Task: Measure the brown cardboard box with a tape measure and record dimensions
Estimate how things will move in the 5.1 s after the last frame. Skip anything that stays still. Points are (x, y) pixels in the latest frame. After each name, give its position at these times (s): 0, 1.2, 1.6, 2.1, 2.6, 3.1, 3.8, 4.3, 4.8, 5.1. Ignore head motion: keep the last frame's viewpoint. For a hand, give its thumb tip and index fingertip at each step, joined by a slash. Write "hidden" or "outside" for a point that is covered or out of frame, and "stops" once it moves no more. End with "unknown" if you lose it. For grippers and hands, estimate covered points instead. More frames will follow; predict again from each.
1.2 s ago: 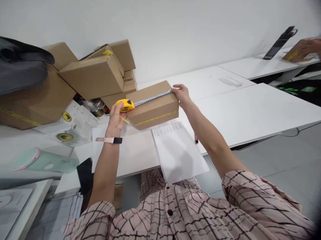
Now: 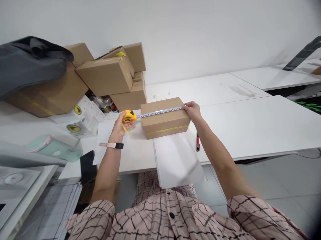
yellow tape measure: (129, 117) (133, 122) (175, 135) (182, 135) (142, 142) (138, 114) (168, 136) (167, 137) (169, 137) (170, 137)
brown cardboard box with yellow tape stripe: (165, 118) (165, 118) (165, 118) (165, 118) (165, 118) (163, 110) (162, 102) stops
left hand: (127, 111)/(129, 114) (134, 122)/(136, 121) (179, 134)/(180, 132) (186, 130)/(184, 130) (151, 145)/(143, 134) (143, 114)/(140, 111) (171, 137)/(171, 131) (169, 137)/(170, 133) (171, 136)/(173, 132) (173, 136)/(173, 132)
right hand: (182, 107)/(185, 106) (187, 93)/(190, 97) (165, 97)/(166, 100) (163, 99)/(164, 102) (193, 102)/(190, 102) (178, 94)/(179, 95) (176, 86)/(173, 91) (167, 86)/(172, 91) (166, 89)/(161, 91) (164, 89)/(160, 93)

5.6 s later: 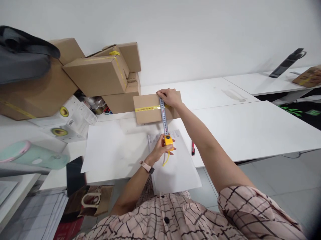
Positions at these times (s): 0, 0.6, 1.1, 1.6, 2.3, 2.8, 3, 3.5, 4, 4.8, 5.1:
yellow tape measure: (169, 143) (132, 174) (153, 187) (140, 130) (148, 114) stops
brown cardboard box with yellow tape stripe: (156, 109) (158, 118) stops
red and black pen: (193, 148) (193, 148) (193, 148) (192, 145) (192, 150) (157, 139) (157, 140) stops
left hand: (173, 146)/(170, 137) (137, 184)/(137, 161) (156, 204)/(158, 167) (146, 141)/(139, 117) (152, 154)/(153, 149) (155, 159)/(155, 150) stops
right hand: (158, 91)/(157, 97) (160, 125)/(160, 117) (179, 139)/(171, 143) (190, 137)/(195, 136) (184, 142)/(182, 139) (150, 140)/(153, 142) (151, 140)/(154, 142) stops

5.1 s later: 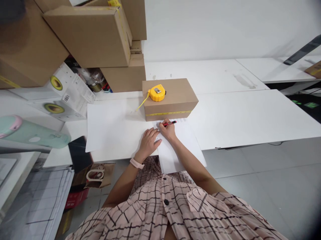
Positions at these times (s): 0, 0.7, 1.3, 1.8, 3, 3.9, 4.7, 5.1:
yellow tape measure: (157, 93) (157, 93) (157, 93) (157, 93) (174, 109) (129, 91) (162, 136) (176, 120)
red and black pen: (168, 123) (168, 123) (168, 123) (174, 127) (187, 132) stops
left hand: (160, 140)/(160, 133) (160, 140)/(161, 133) (160, 139)/(161, 133) (160, 139)/(160, 133) (180, 108)/(175, 99) (129, 86)/(129, 86) (168, 131)/(170, 130) (188, 111)/(184, 116)
right hand: (161, 124)/(164, 126) (161, 124)/(164, 126) (161, 124)/(164, 126) (165, 124)/(167, 127) (198, 109)/(187, 108) (188, 88)/(191, 89) (180, 74)/(180, 77) (172, 75)/(169, 74)

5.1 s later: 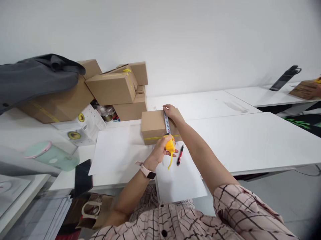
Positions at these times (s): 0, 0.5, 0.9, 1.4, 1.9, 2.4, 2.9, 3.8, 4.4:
yellow tape measure: (170, 143) (173, 144) (160, 146) (138, 131) (162, 143) (170, 155) (169, 159) (166, 183) (146, 121)
brown cardboard box with yellow tape stripe: (160, 127) (160, 127) (160, 127) (163, 125) (163, 120) (162, 121) (162, 120) (161, 125) (161, 125)
left hand: (172, 135)/(173, 139) (174, 134)/(176, 139) (163, 141)/(161, 138) (142, 127)/(139, 125) (165, 139)/(164, 136) (174, 149)/(172, 147) (173, 159)/(169, 151) (171, 193)/(167, 167) (152, 130)/(145, 114)
right hand: (164, 107)/(163, 107) (164, 109)/(162, 111) (172, 102)/(171, 101) (180, 110)/(180, 111) (176, 104)/(172, 101) (173, 106)/(167, 104) (169, 106)/(170, 103) (194, 129)/(187, 133) (178, 152)/(180, 149)

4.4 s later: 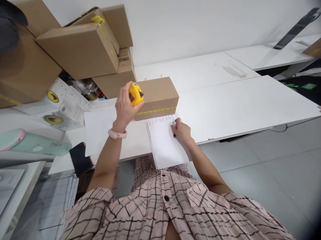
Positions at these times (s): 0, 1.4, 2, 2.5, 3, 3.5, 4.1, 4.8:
red and black pen: (176, 129) (163, 121) stops
left hand: (144, 105)/(132, 85) (158, 138)/(157, 130) stops
right hand: (173, 125)/(176, 122) (155, 120)/(159, 123) stops

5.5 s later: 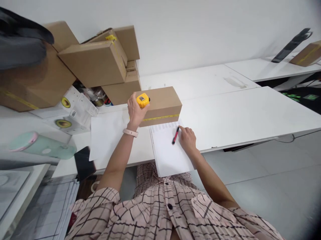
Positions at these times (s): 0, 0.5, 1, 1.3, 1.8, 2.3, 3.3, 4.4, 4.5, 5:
yellow tape measure: (143, 101) (156, 104) (124, 97) (121, 99) (125, 99) (155, 125) (133, 124) (163, 128) (164, 130) (165, 134)
brown cardboard box with yellow tape stripe: (160, 106) (160, 106) (160, 106) (160, 106) (160, 106) (160, 106) (160, 106) (154, 95) stops
left hand: (147, 104)/(137, 92) (158, 98)/(155, 96) (123, 89)/(124, 92) (121, 93)/(123, 97) (124, 94)/(126, 95) (154, 118)/(160, 120) (139, 122)/(131, 117) (169, 125)/(165, 121) (171, 127)/(166, 122) (170, 133)/(165, 125)
right hand: (184, 133)/(179, 127) (175, 99)/(168, 104) (180, 86)/(183, 87) (172, 94)/(174, 96) (174, 93)/(178, 98) (156, 83)/(157, 85) (183, 81)/(179, 87) (163, 79)/(157, 76) (164, 79)/(157, 77) (164, 79)/(160, 75)

